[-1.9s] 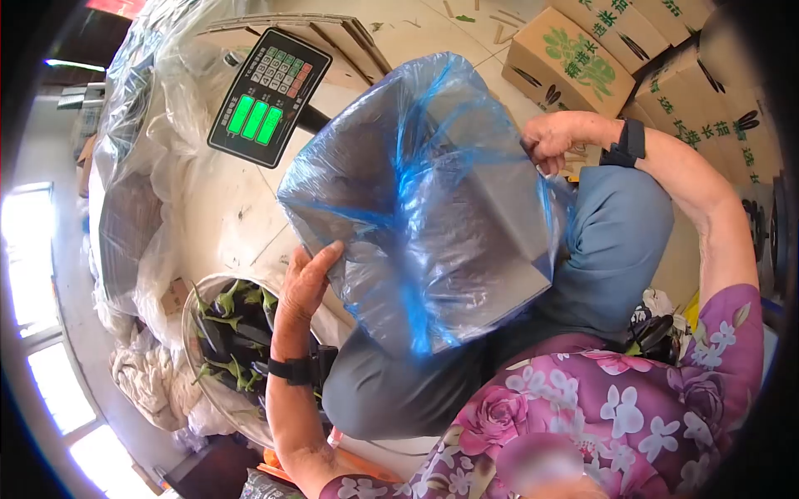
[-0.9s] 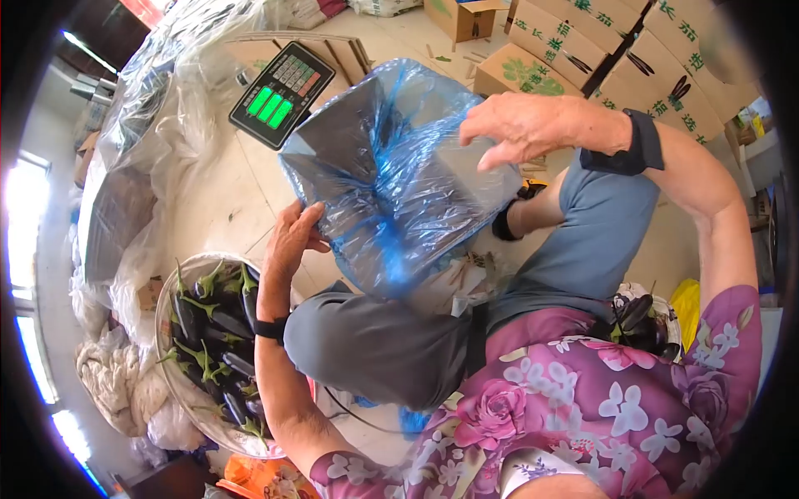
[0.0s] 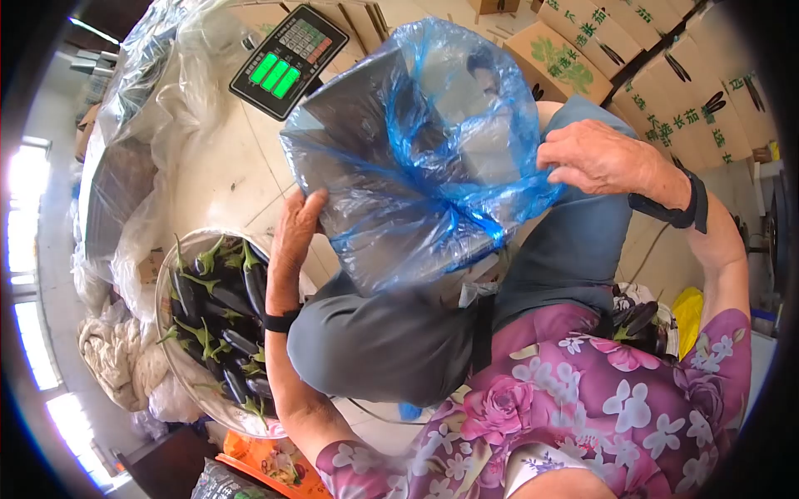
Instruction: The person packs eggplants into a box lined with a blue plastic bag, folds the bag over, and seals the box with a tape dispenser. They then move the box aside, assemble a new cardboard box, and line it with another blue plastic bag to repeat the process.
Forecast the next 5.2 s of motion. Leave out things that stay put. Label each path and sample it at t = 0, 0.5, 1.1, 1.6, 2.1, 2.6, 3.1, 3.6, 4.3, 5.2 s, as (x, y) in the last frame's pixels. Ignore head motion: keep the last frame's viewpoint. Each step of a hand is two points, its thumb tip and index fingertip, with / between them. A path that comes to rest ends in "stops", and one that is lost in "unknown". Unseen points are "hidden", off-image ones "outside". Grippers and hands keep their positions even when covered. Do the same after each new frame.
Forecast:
blue plastic bag: (418, 156) (411, 154) (412, 149) (396, 165) (411, 153) (436, 141) (410, 152) (376, 163) stops
open cardboard box: (399, 172) (397, 172) (406, 174) (396, 186) (369, 178) stops
long dark eggplant: (256, 288) (256, 288) (256, 288) (256, 288) (256, 288) (256, 288) (251, 297) (237, 203) hidden hidden
plump purple eggplant: hidden hidden hidden hidden hidden hidden hidden hidden (251, 279) (231, 307)
left hand: (320, 189)/(327, 189) (330, 202)/(336, 209) (340, 204)/(350, 206) (334, 206)/(354, 203) (304, 327)/(284, 319) (263, 380)/(233, 379) (263, 308)/(244, 308) (252, 271)/(203, 222) (262, 282)/(264, 283) (245, 351)/(250, 340)
right hand: (556, 180)/(551, 167) (492, 161)/(480, 128) (476, 120)/(480, 93) (392, 227)/(380, 218) (405, 233)/(392, 227) (410, 205)/(399, 199) (411, 209)/(402, 208) (214, 208)/(226, 185) (422, 179)/(422, 162) (360, 180)/(364, 180)

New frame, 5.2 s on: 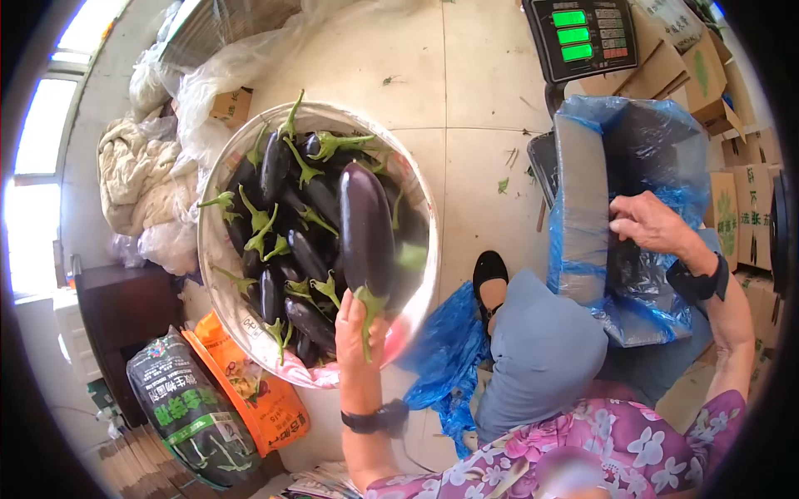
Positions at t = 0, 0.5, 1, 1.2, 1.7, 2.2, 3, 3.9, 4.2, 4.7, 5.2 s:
plump purple eggplant: (366, 231) (639, 188) (667, 289) (636, 252) hidden hidden hidden hidden hidden hidden hidden
dark eggplant with long stem: (377, 265) (377, 265) (377, 265) (377, 265) (377, 265) (376, 257) (286, 252) stops
curved purple eggplant: hidden hidden hidden hidden hidden hidden (378, 215) (363, 204) (457, 228) (496, 194) (686, 106)
slender dark eggplant: (406, 182) (406, 182) (406, 182) (406, 182) (406, 182) (406, 182) (406, 182) (418, 308) (465, 353) hidden hidden
left hand: (357, 296)/(366, 282) (600, 259)/(570, 210) (536, 185)/(541, 181) (458, 211)/(466, 203) (360, 271)/(358, 264) (381, 276)/(355, 244) (398, 235)/(366, 236) (377, 264)/(356, 236) (454, 278)/(427, 245) (481, 263)/(470, 232) (518, 282)/(511, 220)
right hand: (616, 223)/(611, 220) (706, 216)/(725, 179) (646, 262)/(642, 211) (615, 224)/(626, 196) (604, 223)/(626, 202) (612, 227)/(626, 192) (609, 230)/(624, 193) (629, 212)/(633, 210) (603, 227)/(612, 229) (496, 183)/(494, 178) (715, 124)/(664, 56)

